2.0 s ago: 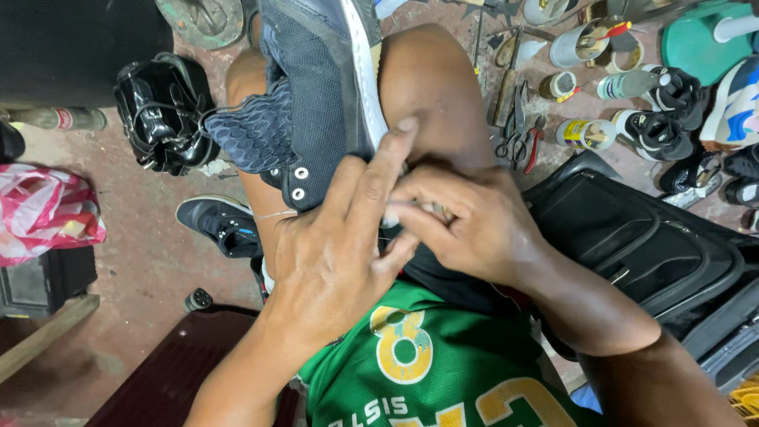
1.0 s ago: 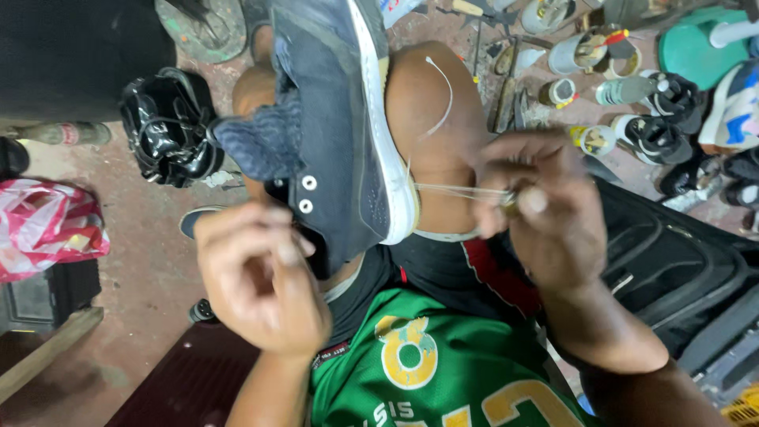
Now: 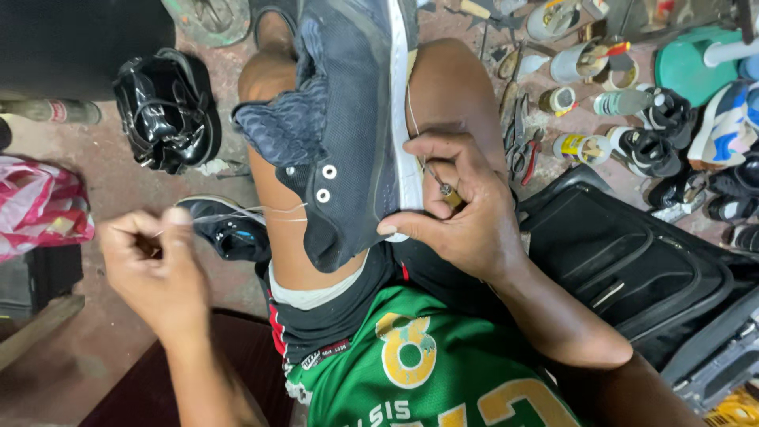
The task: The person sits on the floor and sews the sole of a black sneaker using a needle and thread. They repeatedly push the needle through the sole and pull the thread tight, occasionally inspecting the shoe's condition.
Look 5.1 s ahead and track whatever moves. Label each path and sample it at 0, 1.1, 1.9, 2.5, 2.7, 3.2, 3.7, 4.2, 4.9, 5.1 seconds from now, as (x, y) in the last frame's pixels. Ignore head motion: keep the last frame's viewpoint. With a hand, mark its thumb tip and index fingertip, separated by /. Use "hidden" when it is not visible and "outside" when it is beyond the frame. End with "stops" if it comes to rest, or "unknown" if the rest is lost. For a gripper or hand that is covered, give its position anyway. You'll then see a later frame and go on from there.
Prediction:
black sneaker with white sole: (353, 125) (351, 125) (348, 126) (336, 106) (345, 118) (342, 106) (331, 119) (345, 113) (339, 109) (367, 119)
sewing awl with brass handle: (446, 190) (465, 178) (448, 144) (433, 141) (444, 177) (489, 214) (457, 211) (426, 184) (443, 173) (448, 170)
white sewing thread: (261, 213) hidden hidden hidden hidden (427, 136) (427, 136) (427, 136) (427, 136) (310, 213)
left hand: (170, 215)/(168, 245) (334, 208)/(324, 229) (352, 204)/(363, 184) (358, 189)/(362, 169) (348, 216)/(362, 192) (373, 212)/(371, 173) (367, 218)/(365, 197) (377, 214)/(373, 182) (371, 213)/(355, 198) (244, 242)/(261, 241)
right hand: (385, 220)/(417, 151) (449, 154)/(450, 173) (421, 145)/(432, 158) (404, 129)/(407, 144) (457, 116)/(443, 139) (464, 201)/(451, 175) (443, 201)/(419, 177) (449, 198)/(420, 168) (409, 174)/(406, 161) (427, 171)/(427, 157)

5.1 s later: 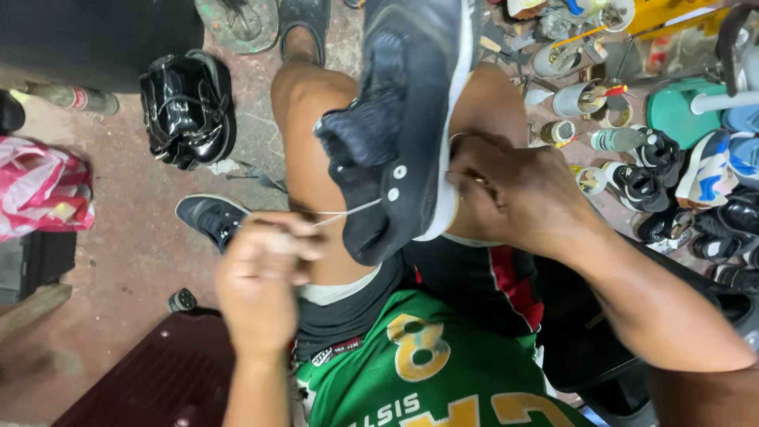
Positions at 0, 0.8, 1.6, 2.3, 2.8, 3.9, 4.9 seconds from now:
black sneaker with white sole: (409, 130) (409, 128) (398, 132) (401, 131) (418, 112) (413, 116) (411, 120)
sewing awl with brass handle: (480, 183) (486, 183) (500, 181) (513, 180) (502, 185) (506, 217) (491, 218)
white sewing thread: (344, 213) (345, 224) (448, 146) (458, 173) (453, 172) (462, 211) (474, 161)
left hand: (287, 234)/(300, 235) (294, 243)/(302, 241) (387, 208)/(386, 190) (380, 193)/(383, 186) (448, 231)/(474, 195) (467, 223)/(490, 144) (475, 230)/(465, 150)
right hand: (460, 182)/(461, 170) (468, 182)/(459, 174) (453, 198)/(458, 187) (484, 194)/(532, 179) (485, 194)/(519, 201) (467, 220)/(480, 213) (486, 213)/(482, 184)

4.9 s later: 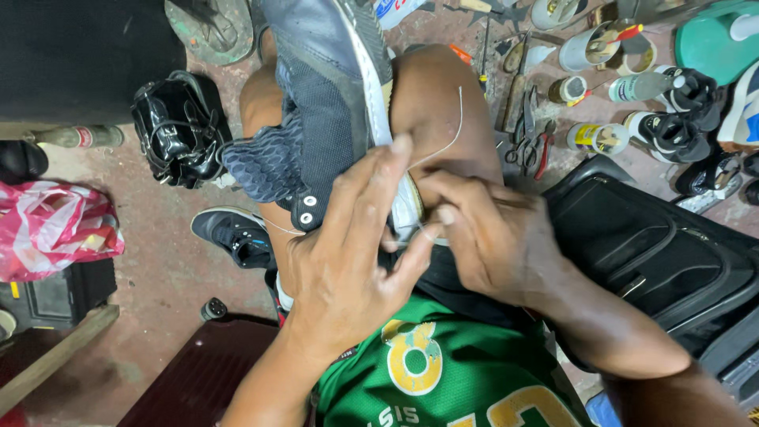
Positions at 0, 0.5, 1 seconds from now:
sewing awl with brass handle: (452, 216) (443, 217) (431, 205)
white sewing thread: (441, 149) (457, 131) (258, 226)
left hand: (428, 234)/(393, 155) (323, 241)/(325, 225) (172, 239)/(167, 267)
right hand: (449, 210)/(441, 179) (394, 259)/(409, 171) (364, 243)/(387, 155)

